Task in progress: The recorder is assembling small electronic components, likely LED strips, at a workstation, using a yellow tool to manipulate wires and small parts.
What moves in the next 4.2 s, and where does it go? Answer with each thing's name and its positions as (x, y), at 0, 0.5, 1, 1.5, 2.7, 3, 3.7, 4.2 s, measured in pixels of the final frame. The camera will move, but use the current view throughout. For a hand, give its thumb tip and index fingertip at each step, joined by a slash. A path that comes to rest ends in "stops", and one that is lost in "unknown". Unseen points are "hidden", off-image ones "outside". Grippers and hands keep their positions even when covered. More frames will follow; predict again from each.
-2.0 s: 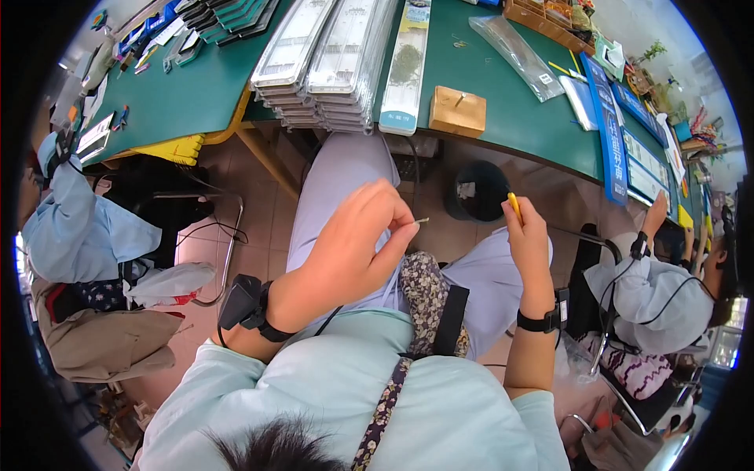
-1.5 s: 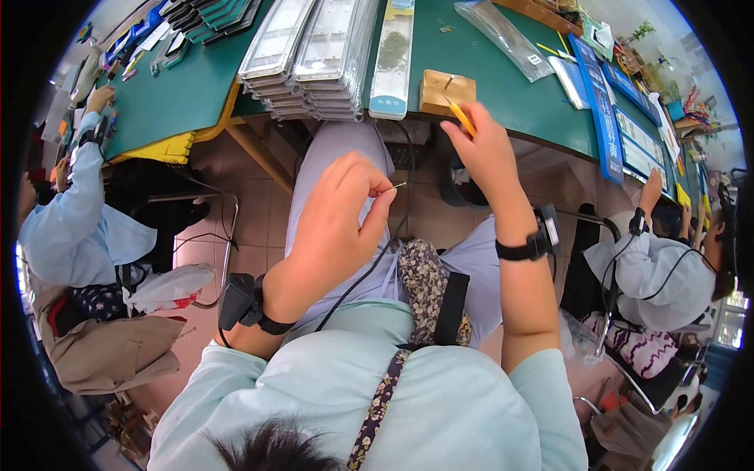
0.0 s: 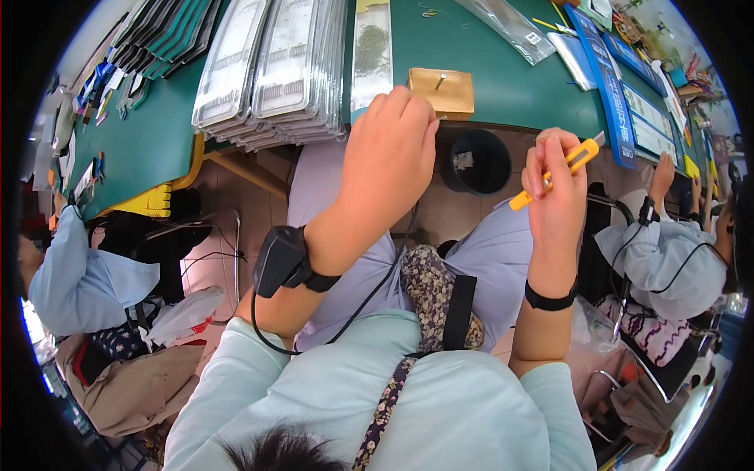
yellow utility knife: (557, 173) (570, 228) (585, 250) (582, 266) (574, 314) (571, 311) (567, 316) (568, 309)
short thin yellow-green wire: hidden hidden (584, 243) (570, 248) (547, 281) (546, 280) (534, 274) (533, 280)
left hand: (433, 130)/(427, 127) (428, 85)/(424, 85) (425, 91)/(417, 83) (477, 133)/(473, 121) (535, 309)/(549, 303) (532, 309)/(540, 294) (528, 304)/(537, 292) (521, 305)/(528, 302)
right hand: (555, 138)/(545, 139) (574, 206)/(564, 198) (585, 247)/(572, 235) (560, 257)/(560, 235) (521, 283)/(550, 262) (519, 279)/(549, 260) (512, 280)/(544, 257) (506, 283)/(533, 262)

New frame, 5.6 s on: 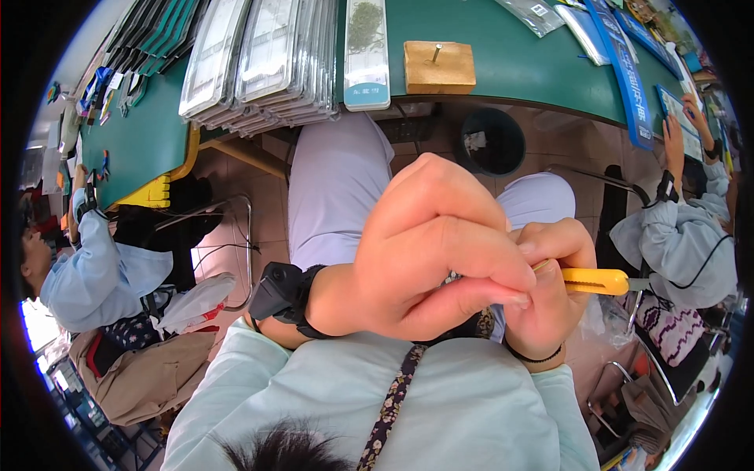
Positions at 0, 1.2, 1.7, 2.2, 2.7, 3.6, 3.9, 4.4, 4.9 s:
yellow utility knife: (571, 280) (537, 281) (527, 286) (531, 279) (565, 252) (586, 251) (586, 249) (561, 260) (543, 295)
short thin yellow-green wire: (536, 267) (503, 282) (489, 293) (499, 292) hidden hidden hidden hidden (500, 299)
left hand: (519, 298)/(514, 278) (483, 292)/(475, 268) (459, 303)/(482, 279) (495, 290)/(487, 275) (522, 176)/(512, 179) (530, 145)/(526, 133) (580, 190)/(587, 185) (539, 248)/(558, 236) (481, 314)/(490, 299)
right hand: (536, 269)/(523, 247) (497, 292)/(489, 289) (481, 298)/(483, 297) (485, 290)/(488, 293) (569, 221)/(560, 228) (591, 225)/(583, 225) (594, 224)/(586, 227) (561, 233)/(547, 238) (494, 302)/(497, 280)

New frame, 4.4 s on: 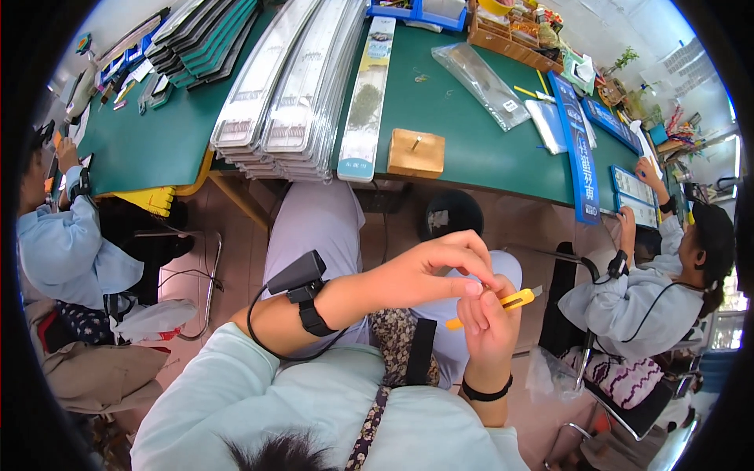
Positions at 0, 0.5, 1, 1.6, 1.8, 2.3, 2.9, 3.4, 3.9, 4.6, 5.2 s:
yellow utility knife: (496, 307) (476, 322) (489, 330) (483, 336) (481, 334) (474, 328) (469, 329) (465, 330) (466, 329) (474, 324) (469, 328)
short thin yellow-green wire: hidden (443, 323) (427, 313) (431, 319) (432, 321) (436, 325) (428, 326) (424, 327) hidden hidden hidden
left hand: (476, 295)/(492, 287) (428, 331)/(435, 319) (420, 331)/(419, 305) (427, 332)/(431, 325) (427, 329)/(430, 314) (422, 340)/(402, 300) (416, 339)/(395, 306) (414, 338)/(394, 309) (409, 348)/(390, 329) (403, 323)/(413, 320) (411, 320)/(428, 315)
right hand: (496, 286)/(485, 291) (438, 327)/(441, 313) (456, 332)/(472, 316) (443, 333)/(461, 316) (440, 332)/(459, 310) (432, 335)/(449, 310) (424, 332)/(438, 313) (418, 336)/(428, 318) (419, 335)/(427, 320) (428, 334)/(442, 318) (434, 323)/(447, 312)

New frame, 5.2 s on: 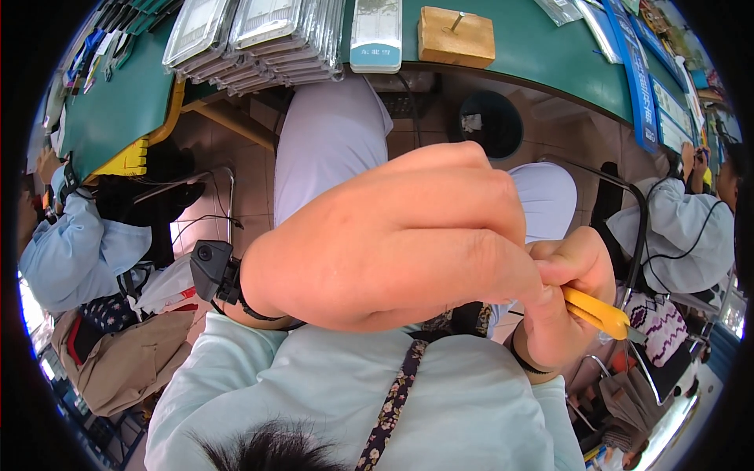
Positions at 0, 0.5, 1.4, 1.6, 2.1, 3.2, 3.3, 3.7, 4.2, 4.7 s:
yellow utility knife: (574, 301) (565, 294) (561, 295) (557, 302) (557, 315) (564, 306) (565, 307) (564, 301) (554, 300) (560, 287)
short thin yellow-green wire: hidden hidden hidden (493, 317) (492, 329) (478, 303) (479, 302) (489, 281) (500, 290) (499, 264)
left hand: (490, 287)/(521, 284) (503, 296)/(533, 271) (474, 308)/(498, 284) (467, 320)/(491, 298) (460, 332)/(490, 310) (459, 312)/(478, 286) (460, 311)/(479, 284) (466, 292)/(469, 262) (479, 305)/(480, 275) (483, 288)/(488, 253)
right hand: (522, 288)/(540, 270) (511, 274)/(526, 259) (500, 285)/(518, 270) (495, 303)/(509, 286) (490, 314)/(506, 293) (507, 304)/(535, 278) (508, 304)/(536, 279) (495, 309)/(544, 262) (478, 293)/(509, 259) (497, 275)/(516, 252)

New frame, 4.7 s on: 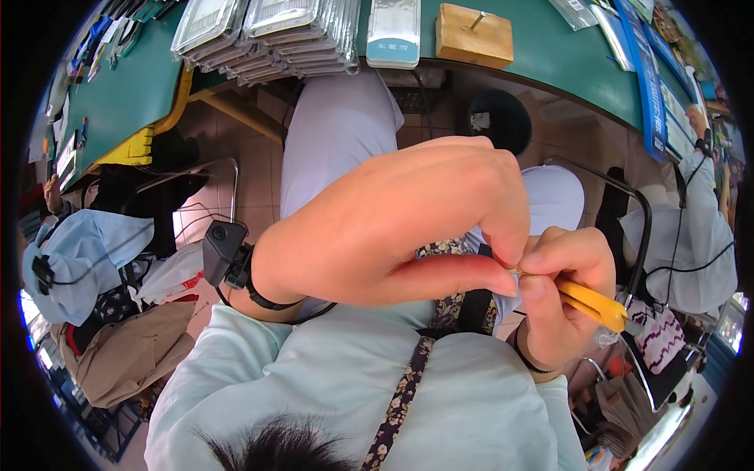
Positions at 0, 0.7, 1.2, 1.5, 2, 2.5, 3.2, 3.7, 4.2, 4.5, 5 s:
yellow utility knife: (574, 296) (532, 130) (493, 114) (488, 104) (490, 94) (491, 90) (494, 84) (502, 86) (502, 89) (496, 90) (520, 82)
short thin yellow-green wire: (517, 271) (481, 64) (475, 48) (475, 47) hidden hidden hidden hidden hidden hidden (476, 50)
left hand: (500, 294)/(512, 262) (458, 71)/(457, 58) (468, 47)/(469, 40) (472, 46)/(468, 40) (472, 43)/(470, 37) (465, 46)/(468, 41) (469, 45)/(469, 39) (468, 43)/(469, 38) (471, 43)/(471, 39) (470, 47)/(470, 43) (469, 50)/(468, 43)
right hand: (513, 281)/(533, 260) (560, 96)/(522, 94) (496, 79)/(486, 98) (487, 74)/(479, 88) (479, 76)/(493, 85) (482, 76)/(496, 81) (485, 76)/(500, 81) (492, 78)/(506, 81) (488, 74)/(502, 82) (480, 76)/(497, 83) (513, 62)/(514, 78)

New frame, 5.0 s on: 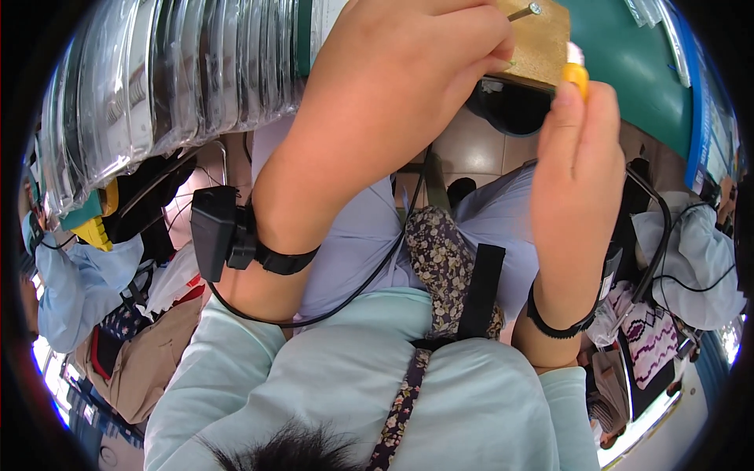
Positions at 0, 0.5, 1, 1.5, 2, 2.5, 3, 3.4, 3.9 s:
yellow utility knife: (571, 118) (565, 125) (559, 153) (583, 215) outside outside outside outside outside
short thin yellow-green wire: (511, 64) (512, 64) (503, 55) (540, 106) outside outside outside stops
left hand: (499, 60)/(499, 50) (485, 58)/(492, 48) (482, 55)/(484, 47) (514, 105)/(513, 102) outside outside (485, 466)/outside outside outside
right hand: (568, 87)/(561, 104) (530, 96)/(539, 60) (546, 121)/(596, 72) (592, 178)/(617, 141) outside outside (486, 465)/outside (504, 453)/outside (506, 453)/outside

